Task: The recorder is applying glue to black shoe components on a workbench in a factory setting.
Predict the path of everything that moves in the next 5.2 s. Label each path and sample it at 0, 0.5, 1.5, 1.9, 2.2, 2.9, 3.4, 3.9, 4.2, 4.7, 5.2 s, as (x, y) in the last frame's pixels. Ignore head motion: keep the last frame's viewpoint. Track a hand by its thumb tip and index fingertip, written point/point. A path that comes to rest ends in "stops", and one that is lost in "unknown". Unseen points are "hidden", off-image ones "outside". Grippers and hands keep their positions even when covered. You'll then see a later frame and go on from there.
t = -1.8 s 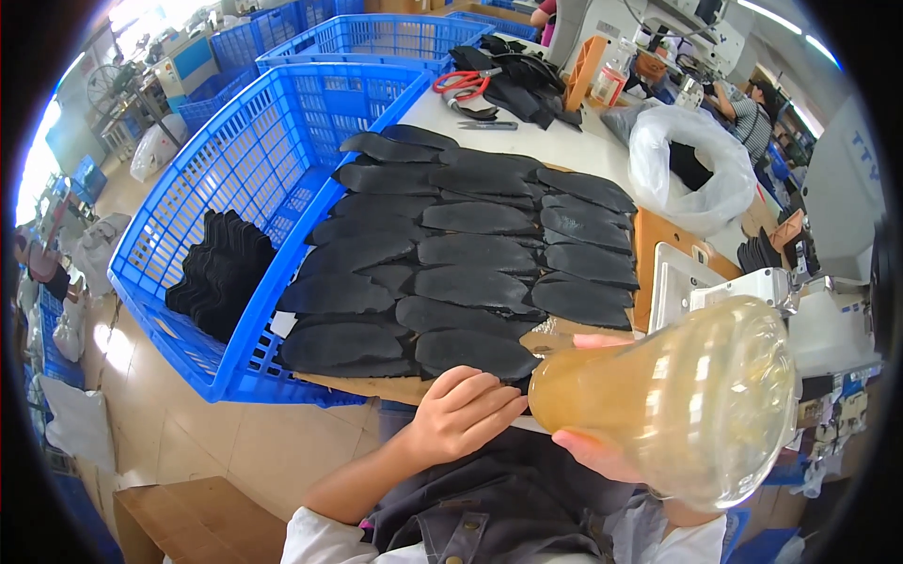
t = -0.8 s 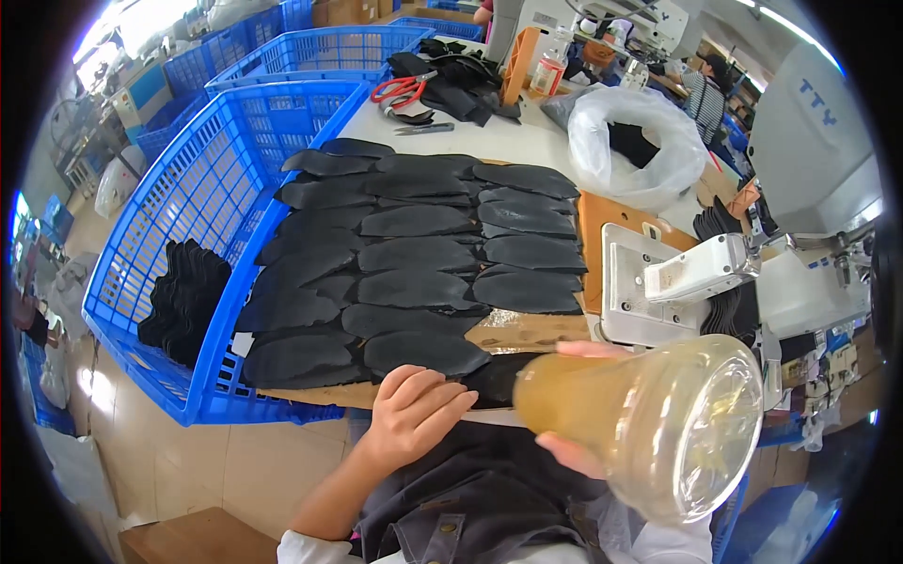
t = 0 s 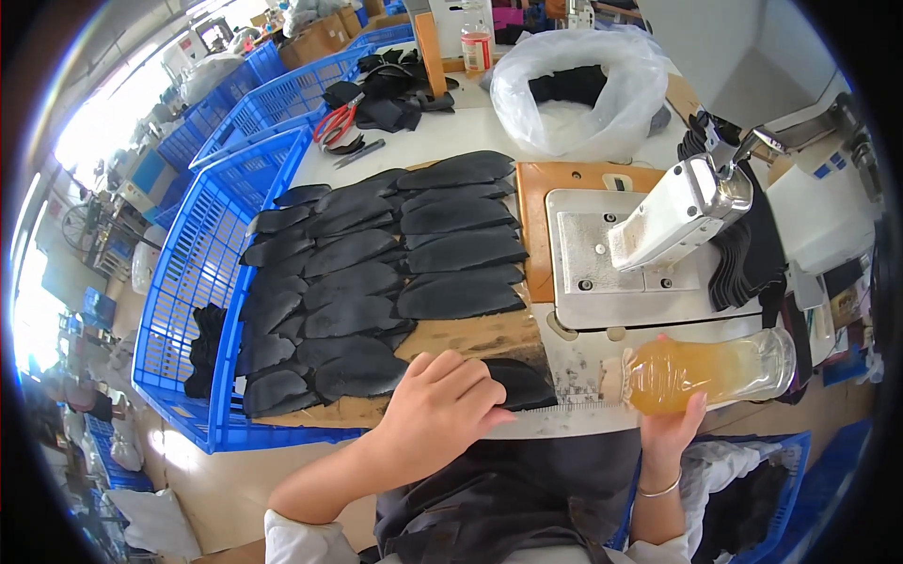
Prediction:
clear bottle of amber glue: (705, 372) (704, 373) (711, 379) (465, 403) (471, 391) (518, 454) (741, 388) (701, 373) (700, 373) (704, 366) (710, 360)
black oval shoe piece: (505, 382) (309, 288) (346, 244) stops
black oval shoe piece: hidden (464, 389) (464, 389) (416, 404) (424, 402) (426, 394) (466, 390) (503, 387) (498, 386) (249, 300) (335, 249)
left hand: (502, 415)/(492, 405) (288, 283)/(286, 295) (378, 382)/(371, 369) (401, 425)/(399, 407) (407, 423)/(405, 408) (400, 423)/(401, 408) (423, 424)/(406, 421) (494, 421)/(485, 408) (488, 414)/(474, 408) (240, 313)/(244, 320) (343, 263)/(336, 267)
right hand: (705, 392)/(690, 340) (707, 393)/(686, 345) (712, 411)/(691, 334) (403, 466)/(393, 363) (414, 432)/(390, 354) (443, 456)/(466, 361) (678, 405)/(715, 336) (706, 394)/(687, 342) (705, 396)/(685, 341) (711, 388)/(687, 340) (721, 372)/(700, 336)

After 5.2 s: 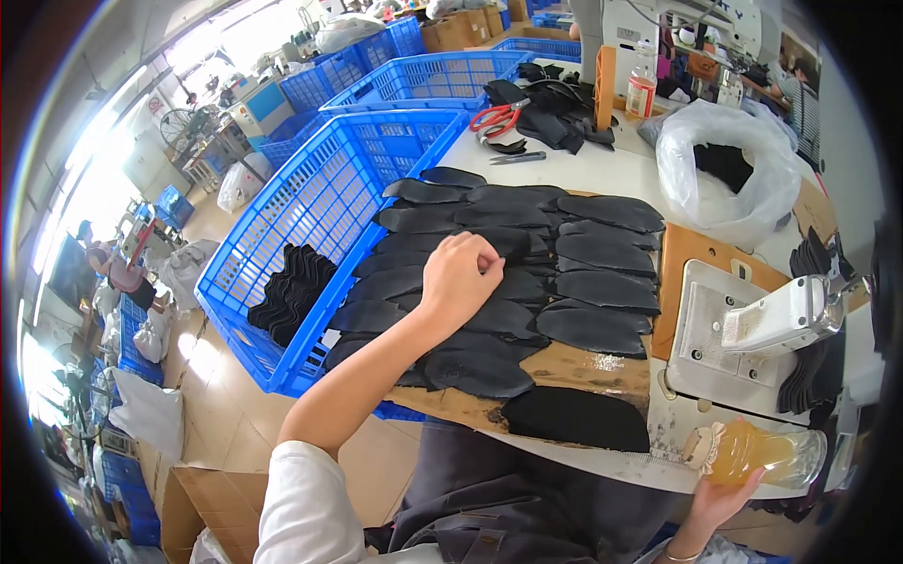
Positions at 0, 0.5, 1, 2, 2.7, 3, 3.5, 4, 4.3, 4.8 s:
black oval shoe piece: (492, 244) (479, 241) (489, 242) (489, 226) (468, 219) (449, 222) (398, 238) (432, 206) (415, 174) (430, 215)
left hand: (493, 259)/(485, 260) (487, 269)/(477, 261) (502, 285)/(495, 279) (485, 248)/(480, 240) (469, 222)/(471, 217) (473, 229)/(465, 224) (414, 204)/(409, 202) (427, 185)/(424, 185) (405, 174)/(403, 173) (446, 206)/(445, 202)

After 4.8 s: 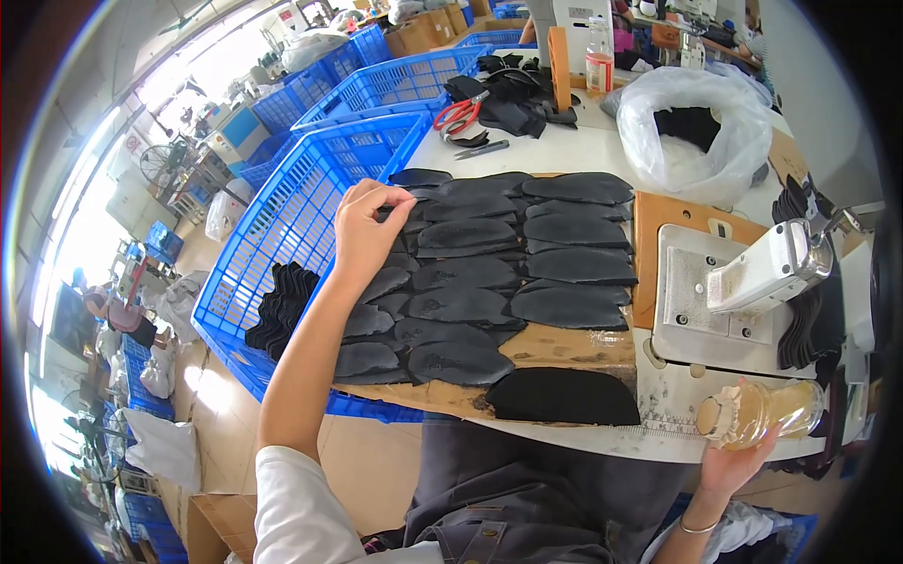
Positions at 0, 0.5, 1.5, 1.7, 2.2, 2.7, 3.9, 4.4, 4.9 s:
black oval shoe piece: (467, 234) (469, 247) (466, 249) (470, 253) (470, 250) (478, 258) stops
left hand: (409, 206)/(408, 203) (462, 261)/(463, 257) (469, 269)/(458, 247) (465, 270)/(462, 245) (458, 260)/(458, 254) (472, 275)/(467, 269) (467, 268)/(460, 261) stops

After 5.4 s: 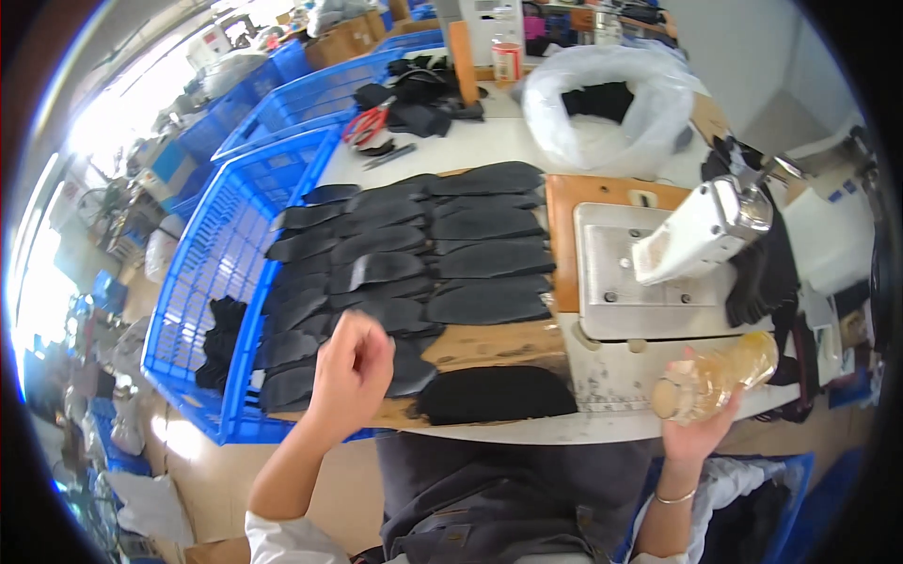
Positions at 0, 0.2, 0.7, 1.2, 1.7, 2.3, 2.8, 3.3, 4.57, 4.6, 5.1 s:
clear bottle of amber glue: (714, 379) (720, 376) (739, 371) (729, 377) (720, 391) (522, 393) (479, 404) (676, 373) (720, 379) (721, 380) (714, 374)
black oval shoe piece: (497, 393) (497, 393) (497, 393) (497, 393) (497, 393) (463, 401) (459, 405) (495, 398) (532, 395) (534, 394) (466, 365)
left hand: (387, 352)/(375, 348) (381, 409)/(399, 408) (415, 433)/(402, 423) (432, 436)/(416, 429) (415, 462)/(398, 482) (433, 431)/(439, 415) (439, 427)/(441, 411) (437, 424)/(440, 410) (534, 435)/(530, 424) (535, 431)/(530, 421) (453, 369)/(438, 368)
right hand: (738, 390)/(715, 349) (741, 390)/(718, 351) (759, 393)/(735, 339) (753, 400)/(734, 342) (733, 431)/(721, 343) (453, 456)/(493, 335) (426, 443)/(423, 371) (596, 431)/(646, 343) (731, 396)/(719, 350) (732, 397)/(719, 350) (729, 396)/(706, 349)

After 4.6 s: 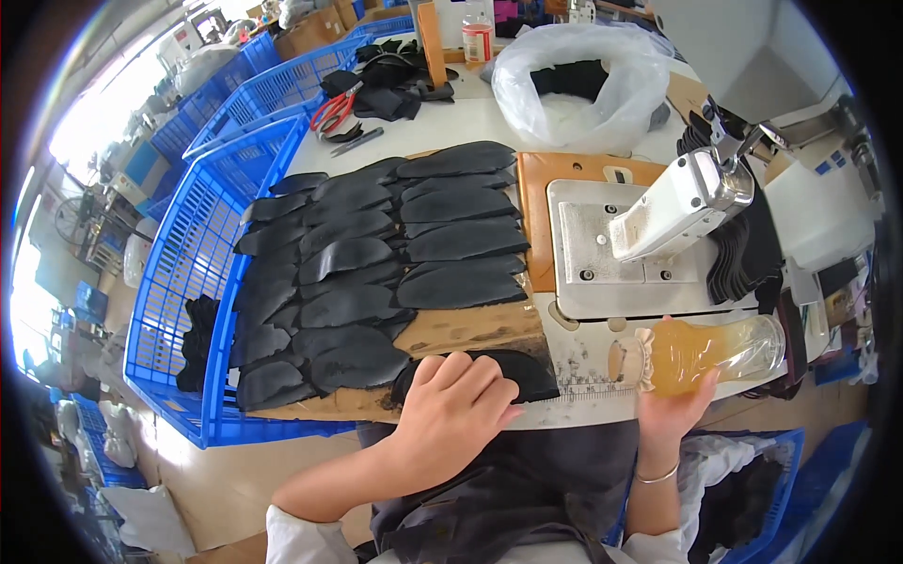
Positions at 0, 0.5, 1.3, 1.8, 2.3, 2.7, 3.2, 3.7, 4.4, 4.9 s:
clear bottle of amber glue: (703, 354) (695, 349) (702, 345) (703, 344) (599, 362) (514, 354) (534, 347) (578, 393) (742, 374) (700, 346)
black oval shoe piece: (508, 375) (436, 347) (190, 228) (271, 257) (263, 261) stops
black oval shoe piece: hidden (504, 374) (504, 374) (504, 374) (492, 372) (481, 376) (476, 378) (466, 377) (468, 378) (510, 374)
left hand: (512, 413)/(506, 403) (422, 352)/(407, 352) (187, 221)/(185, 230) (281, 262)/(267, 266) (406, 410)/(405, 392) (404, 412)/(406, 398) (410, 410)/(411, 398) (406, 409)/(408, 396) (432, 422)/(431, 423) (502, 403)/(495, 400)
right hand: (715, 372)/(699, 325) (712, 370)/(685, 324) (717, 353)/(692, 326) (717, 355)/(691, 327) (533, 430)/(576, 299) (441, 434)/(458, 315) (462, 410)/(453, 327) (479, 441)/(497, 348) (704, 390)/(726, 328) (709, 363)/(688, 317)

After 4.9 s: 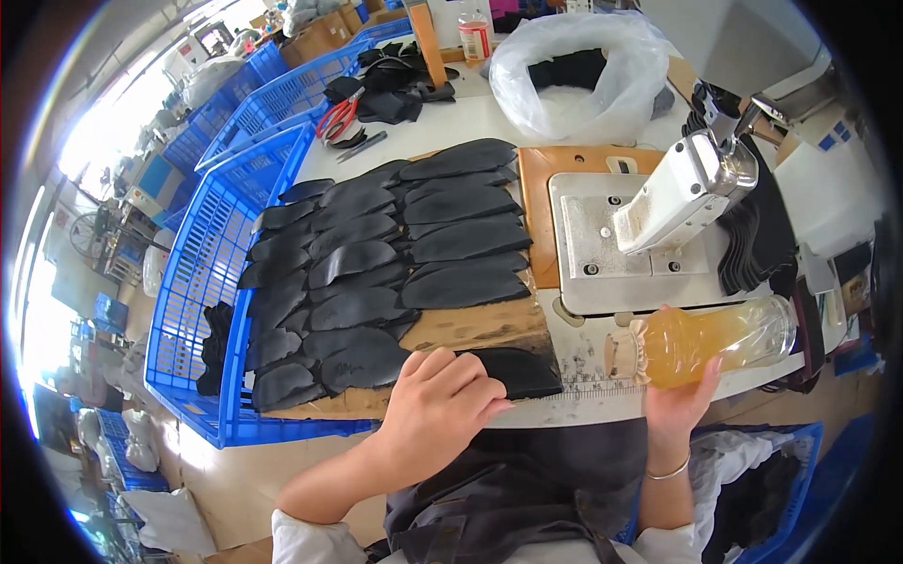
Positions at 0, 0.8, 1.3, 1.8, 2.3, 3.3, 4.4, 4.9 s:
clear bottle of amber glue: (710, 341) (712, 334) (718, 336) (509, 354) (560, 347) (633, 399) (708, 344) (714, 336)
black oval shoe piece: (508, 374) (213, 275) (270, 305) stops
black oval shoe piece: hidden (485, 374) (485, 374) (447, 388) (470, 380) (486, 377) (475, 365) (192, 321)
left hand: (502, 403)/(494, 400) (212, 283)/(209, 290) (287, 322)/(274, 328) (411, 413)/(408, 398) (411, 412)/(411, 400) (413, 410)/(407, 404) (466, 374)/(451, 371) (202, 334)/(200, 343)
right hand: (719, 359)/(696, 310) (725, 349)/(702, 311) (729, 349)/(710, 311) (430, 433)/(439, 323) (489, 412)/(483, 335) (548, 434)/(564, 347) (709, 361)/(694, 315) (724, 352)/(708, 320)

